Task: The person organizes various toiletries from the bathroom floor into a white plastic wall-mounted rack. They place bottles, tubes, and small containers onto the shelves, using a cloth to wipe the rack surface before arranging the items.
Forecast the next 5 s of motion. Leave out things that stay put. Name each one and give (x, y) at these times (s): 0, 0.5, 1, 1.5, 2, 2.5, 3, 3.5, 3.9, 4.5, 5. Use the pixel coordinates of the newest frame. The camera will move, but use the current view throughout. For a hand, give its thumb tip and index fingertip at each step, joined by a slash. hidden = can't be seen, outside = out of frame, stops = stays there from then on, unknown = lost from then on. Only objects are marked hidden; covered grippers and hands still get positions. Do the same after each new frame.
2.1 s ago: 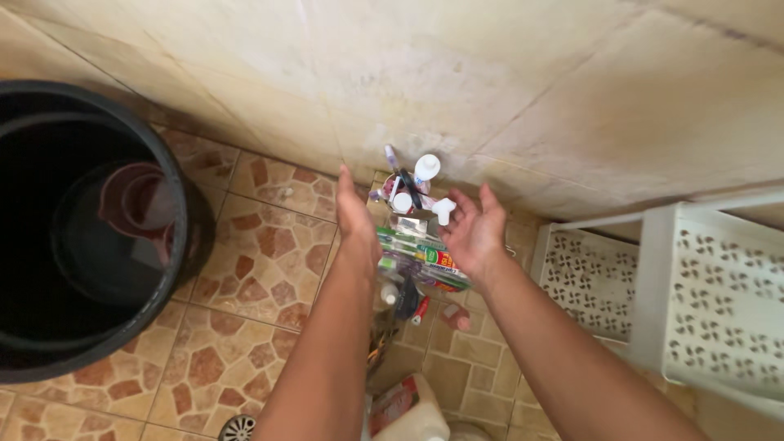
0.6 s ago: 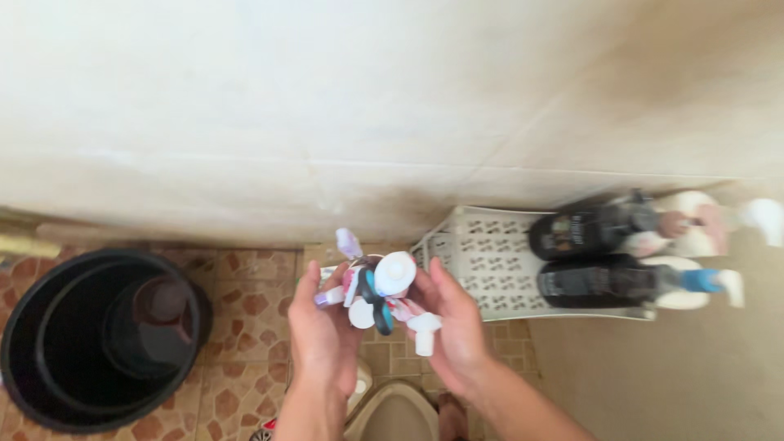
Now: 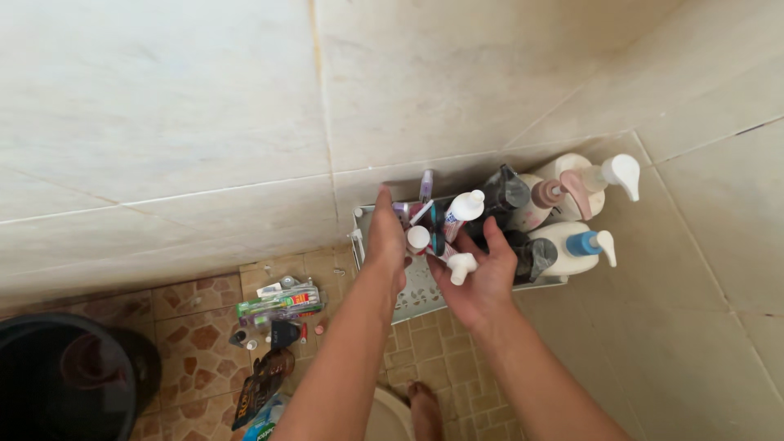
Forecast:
beige cup of toothpaste tubes and toothbrushes: (431, 233) (438, 230) (439, 222) (441, 222) (445, 216) (446, 215) (442, 217) (439, 208) (442, 215) (445, 211) (446, 211)
black and teal scissors: (436, 230) (454, 226) (452, 219) (575, 270) (560, 292) (550, 176) (591, 235) (637, 299) (678, 356) (579, 313) (510, 282)
pink and white razor: (421, 212) (439, 206) (424, 187) (424, 187) (424, 187) (424, 187) (435, 192) (464, 160) (586, 247) (478, 243) (481, 254)
left hand: (384, 189)/(423, 207) (381, 221)/(397, 198) (445, 245)/(398, 205) (439, 244)/(413, 200) (452, 238)/(407, 187) (459, 240)/(424, 184) (449, 244)/(440, 183) (446, 230)/(430, 178) (433, 259)/(399, 192) (436, 229)/(431, 192) (444, 223)/(435, 186)
right hand: (492, 221)/(447, 216) (505, 243)/(465, 231) (448, 240)/(466, 229) (614, 264)/(613, 280) (540, 276)/(565, 263) (520, 178)/(527, 171) (477, 208)/(481, 200) (507, 169)/(513, 163) (615, 290)/(621, 289) (489, 260)/(494, 257) (492, 273)/(496, 269)

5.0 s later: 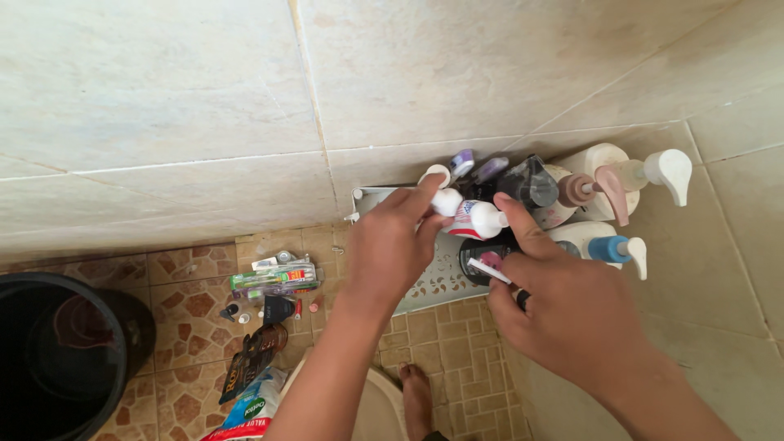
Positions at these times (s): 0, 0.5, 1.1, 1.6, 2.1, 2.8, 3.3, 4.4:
black and teal scissors: (521, 298) (570, 368) (428, 308) (400, 255) (394, 229) (391, 218) stops
pink and white razor: (490, 267) (532, 307) (414, 268) (396, 227) (389, 197) (392, 190) stops
green and purple toothbrush packs: (273, 281) (273, 281) (273, 281) (273, 281) (273, 281) (273, 281) (273, 281) (290, 275)
left hand: (447, 220)/(439, 177) (409, 233)/(388, 196) (410, 330)/(414, 317) (387, 278)/(389, 272) (380, 250)/(379, 247) (366, 261)/(364, 246) (203, 241)/(208, 231) (242, 286)/(242, 281)
right hand: (499, 284)/(505, 279) (547, 322)/(548, 337) (430, 247)/(421, 267) (409, 268)/(408, 262) (394, 244)/(390, 251) (401, 234)/(407, 233) (241, 247)/(245, 221) (313, 247)/(307, 242)

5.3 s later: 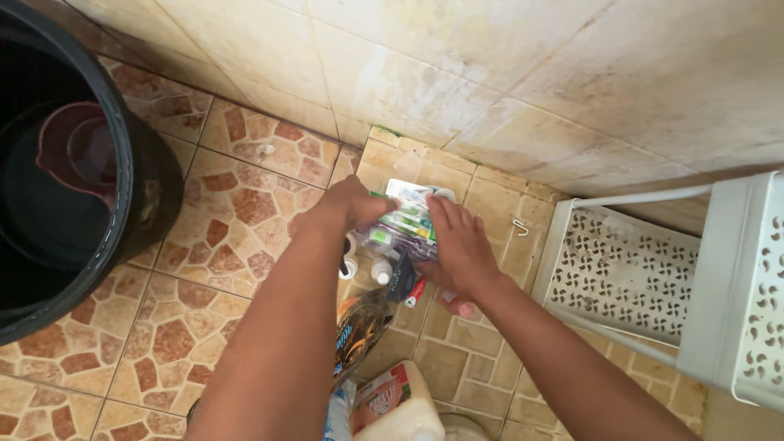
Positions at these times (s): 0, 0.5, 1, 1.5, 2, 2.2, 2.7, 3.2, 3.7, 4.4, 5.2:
green and purple toothbrush packs: (404, 227) (413, 220) (421, 219) (415, 188) (426, 249) (431, 252) outside outside (764, 276) outside (761, 248)
left hand: (392, 211)/(367, 198) (396, 220)/(389, 193) (416, 213)/(412, 187) (401, 163)/(389, 149) (316, 157)/(408, 148) (342, 206)/(410, 177) (447, 371)/(502, 339) outside (666, 421)/(671, 419) (694, 303)/(698, 286) (421, 309)/(426, 298)
right hand: (418, 271)/(430, 193) (429, 261)/(452, 217) (431, 251)/(443, 208) (440, 214)/(446, 185) (473, 227)/(439, 244) (505, 240)/(469, 250) outside outside outside outside (475, 373)/(467, 343)

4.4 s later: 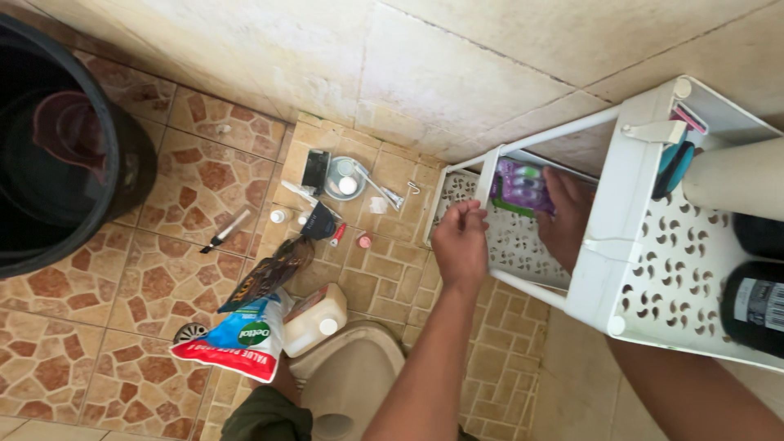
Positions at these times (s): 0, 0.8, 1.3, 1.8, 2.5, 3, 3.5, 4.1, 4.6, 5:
green and purple toothbrush packs: (524, 190) (501, 182) stops
small yellowish spray bottle: (278, 216) (278, 216) (278, 216) (286, 207) (260, 169) (722, 289) (738, 326) (729, 323) (729, 321) (698, 299)
small white spray bottle: (303, 219) (303, 219) (304, 208) (305, 209) (336, 214) (746, 359) (747, 353) (720, 351) (729, 351) (712, 332)
left hand: (473, 214)/(478, 204) (316, 231)/(321, 226) (274, 213)/(276, 193) (284, 210)/(288, 202) (269, 167)/(259, 147) (762, 318)/outside outside outside outside (689, 269)/(748, 244)
right hand: (538, 215)/(549, 171) (354, 270)/(350, 253) (304, 212)/(295, 202) (298, 208)/(307, 208) (347, 236)/(345, 222) outside outside outside outside outside

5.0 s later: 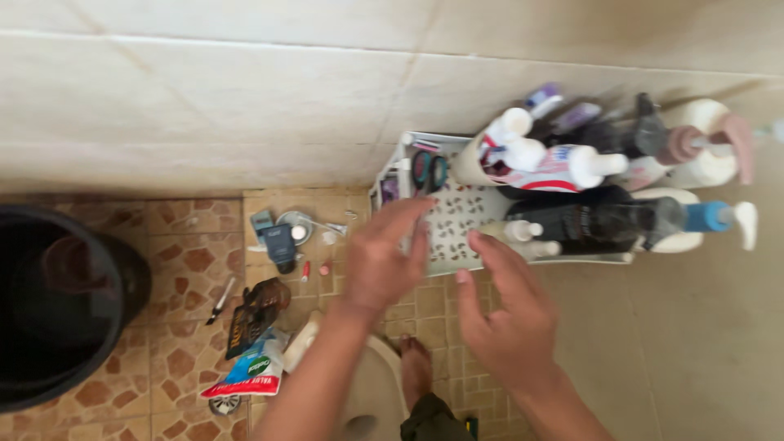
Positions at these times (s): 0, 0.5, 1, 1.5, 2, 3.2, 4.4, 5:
dark blue Kahf tube: (281, 246) (281, 246) (281, 246) (290, 253) (281, 240) (474, 240) (502, 213) (502, 213)
white wrapped toothbrush: (328, 225) (328, 225) (327, 222) (331, 229) (346, 227) stops
left hand: (423, 222)/(431, 201) (223, 257)/(223, 246) (265, 250)/(263, 245) (295, 244)/(291, 236) (283, 229)/(282, 226) (456, 236)/(455, 214) (366, 299)/(366, 295) (326, 271)/(331, 273)
right hand: (466, 270)/(478, 237) (307, 260)/(301, 238) (338, 231)/(335, 222) (340, 238)/(341, 226) (331, 238)/(327, 227) (486, 259)/(495, 239) (393, 303)/(382, 288) (341, 267)/(335, 252)

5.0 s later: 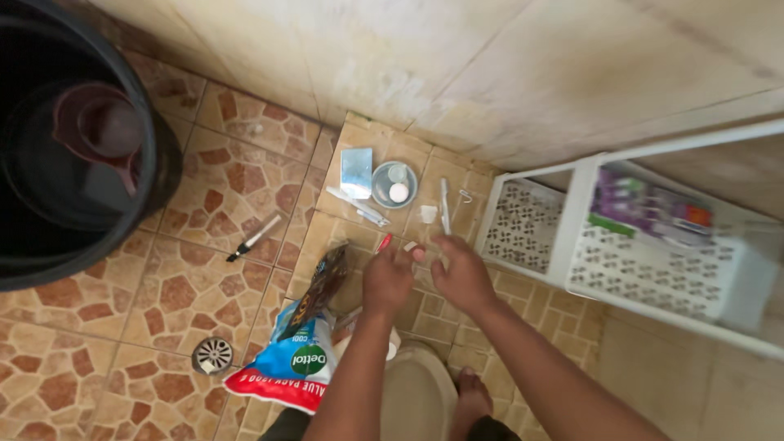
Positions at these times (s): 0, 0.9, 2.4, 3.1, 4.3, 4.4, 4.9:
white wrapped toothbrush: (445, 206) (449, 202) outside outside outside outside hidden
white wrapped toothbrush: (358, 206) (364, 217) outside outside outside outside hidden
left hand: (407, 257)/(407, 260) (382, 231)/(375, 234) outside outside (307, 367)/(302, 358) (277, 361)/(269, 348) (322, 318)/(299, 290)
right hand: (435, 261)/(434, 236) (445, 208)/(456, 188) outside outside (497, 388)/(489, 359) (445, 376)/(438, 354) (370, 361)/(374, 370)

